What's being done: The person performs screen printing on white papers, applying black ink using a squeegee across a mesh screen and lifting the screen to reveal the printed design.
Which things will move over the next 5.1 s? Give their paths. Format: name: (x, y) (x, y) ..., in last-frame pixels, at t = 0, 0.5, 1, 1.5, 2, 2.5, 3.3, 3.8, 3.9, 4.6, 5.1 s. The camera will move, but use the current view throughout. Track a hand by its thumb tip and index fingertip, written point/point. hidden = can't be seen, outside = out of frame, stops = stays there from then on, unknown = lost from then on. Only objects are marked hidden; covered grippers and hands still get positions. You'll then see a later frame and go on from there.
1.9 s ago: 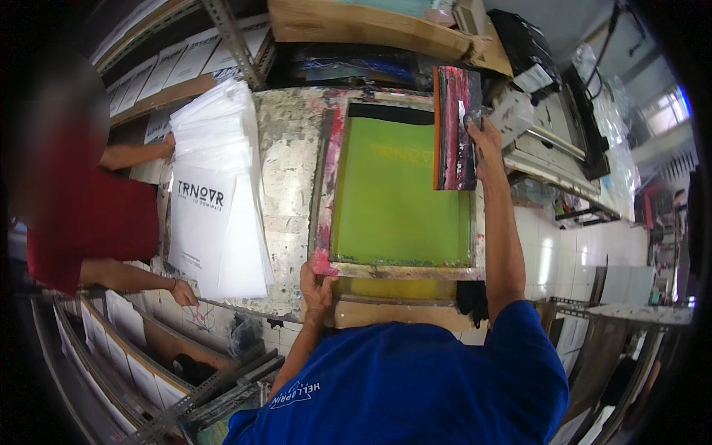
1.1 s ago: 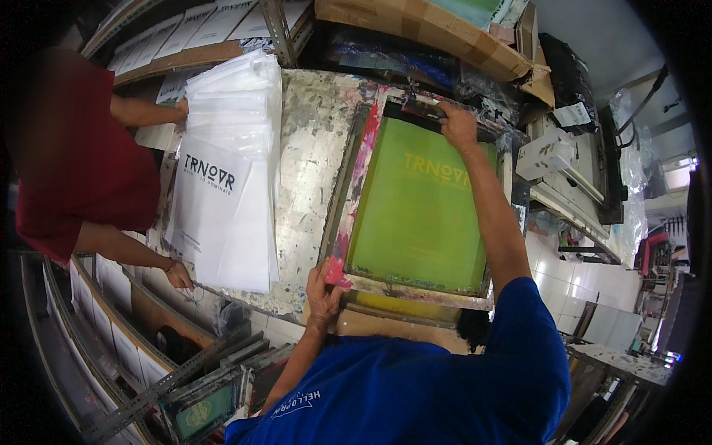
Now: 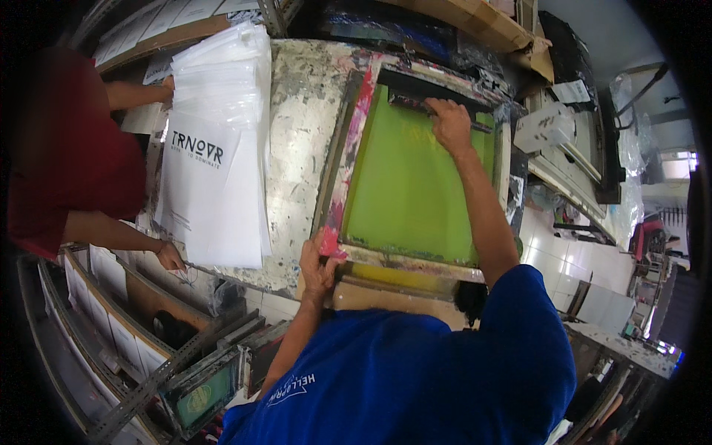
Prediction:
ink-stained squeegee: (441, 111) (422, 252) (422, 237) (417, 236) (429, 155) (440, 89) (443, 85) (454, 143) (467, 157) (459, 162) (418, 230)
right hand: (438, 117)/(429, 100) (426, 257)/(417, 238) (419, 242)/(409, 205) (412, 244)/(403, 206) (425, 168)/(421, 130) (431, 99)/(426, 64) (454, 92)/(451, 69) (486, 147)/(480, 128) (497, 159)/(488, 138) (485, 182)/(484, 147) (440, 234)/(419, 202)

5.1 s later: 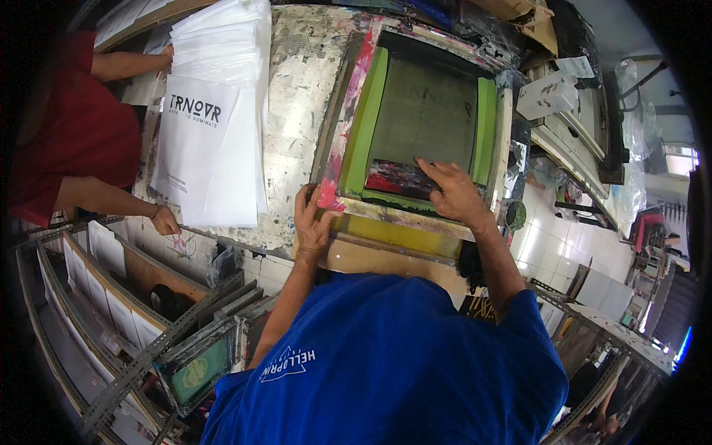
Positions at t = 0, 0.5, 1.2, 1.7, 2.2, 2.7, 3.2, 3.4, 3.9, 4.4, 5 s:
ink-stained squeegee: (418, 185) (419, 189) (438, 88) (440, 44) (437, 94) (433, 107) (435, 44) (437, 42) (461, 42) stops
green mesh printing screen frame: (421, 125) (421, 124) (418, 125) (418, 125) (419, 125) (418, 125) (420, 124) (420, 126) (421, 132) (451, 123) (486, 95)
black rag: (469, 263) (469, 263) (469, 263) (469, 263) (469, 263) (469, 263) (469, 263) (469, 263) (469, 263) (469, 263) (479, 247)
left hand: (339, 210)/(322, 186) (337, 210)/(323, 187) (341, 215)/(324, 193) (339, 216)/(324, 193) (340, 216)/(323, 192) (339, 215)/(323, 193) (340, 217)/(323, 194) (341, 217)/(323, 193) (332, 211)/(325, 194) (321, 161)/(313, 153) (324, 66)/(308, 57)
right hand: (441, 192)/(420, 158) (419, 205)/(411, 163) (439, 100)/(435, 64) (441, 56)/(438, 22) (439, 114)/(436, 69) (429, 123)/(429, 87) (435, 57)/(433, 27) (437, 50)/(436, 20) (466, 95)/(477, 53) (509, 256)/(532, 251) (476, 253)/(488, 243)

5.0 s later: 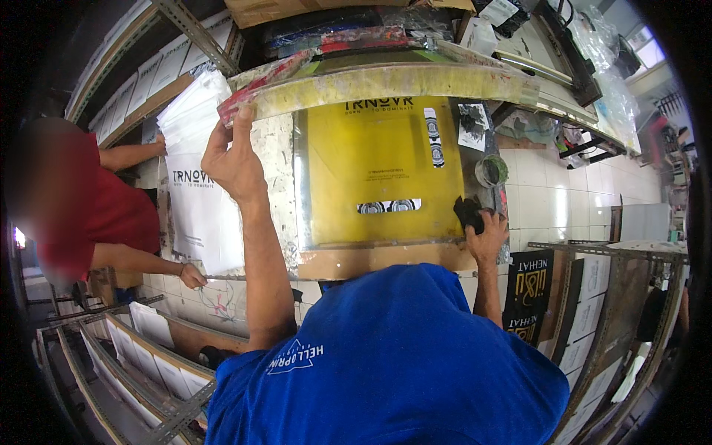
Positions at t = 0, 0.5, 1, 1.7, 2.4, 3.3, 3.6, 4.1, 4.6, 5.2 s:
green mesh printing screen frame: (376, 71) (372, 71) (385, 84) (378, 103) (381, 135) (374, 101) (378, 79) (384, 69) (391, 61) (380, 68)
black rag: (469, 215) (467, 222) (467, 222) (467, 222) (467, 222) (467, 222) (467, 222) (464, 214) (528, 129) (488, 20)
small round ink cup: (491, 171) (491, 172) (488, 171) (478, 174) stops
left hand: (244, 109)/(238, 108) (244, 106)/(239, 106) (252, 127)/(249, 125) (269, 165)/(267, 163) (313, 219)/(305, 210) (255, 147)/(254, 149) (242, 118)/(242, 123) (227, 110)/(227, 118) (217, 99)/(221, 112) (213, 116)/(221, 127)
right hand: (476, 225)/(484, 211) (479, 185)/(500, 171) (490, 192)/(490, 181) (490, 196)/(504, 180) (487, 208)/(500, 190) (462, 192)/(466, 183) (495, 166)/(500, 159) (462, 226)/(469, 208) (520, 134)/(525, 123) (481, 27)/(486, 19)

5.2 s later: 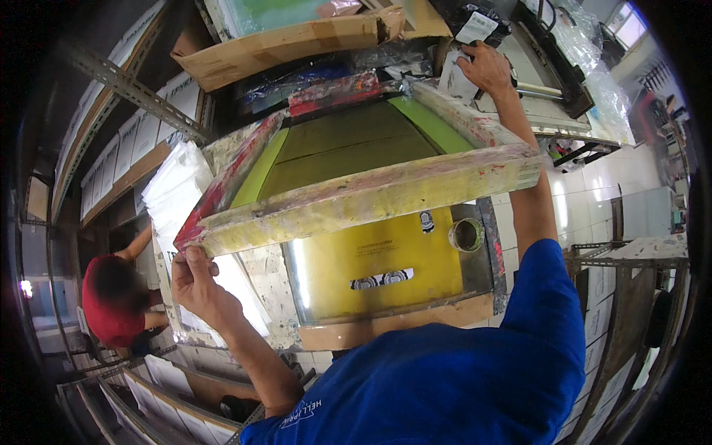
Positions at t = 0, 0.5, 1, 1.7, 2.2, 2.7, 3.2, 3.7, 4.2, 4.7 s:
green mesh printing screen frame: (350, 154) (348, 151) (344, 151) (341, 153) (320, 166) (311, 173) (292, 194) (290, 194) (283, 197) (276, 205)
black rag: (469, 53) (473, 53) (508, 98) (481, 71) (474, 53) (398, 201) (400, 209) (395, 208) (396, 200) (385, 199)
white plastic solvent jug: (457, 76) (456, 73) (480, 90) (464, 73) (455, 75) (441, 86) stops
left hand: (187, 247)/(198, 253) (186, 241)/(195, 245) (187, 238)/(197, 244) (186, 232)/(195, 238) (191, 230)/(198, 231) (193, 230)/(199, 230) (200, 233)/(204, 230) (207, 233)/(208, 231) stops
right hand: (462, 59)/(466, 48) (464, 74)/(469, 43) (510, 71)/(513, 69) (474, 70)/(490, 45) (472, 48)/(475, 39) (399, 175)/(403, 166) (373, 184)/(374, 180) (370, 182)/(371, 174) (376, 177)/(378, 172) (375, 176)/(378, 170)

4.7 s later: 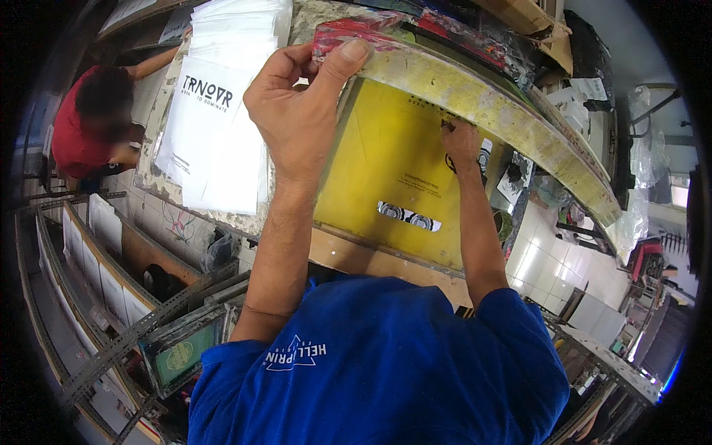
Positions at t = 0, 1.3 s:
green mesh printing screen frame: (465, 80) (450, 82)

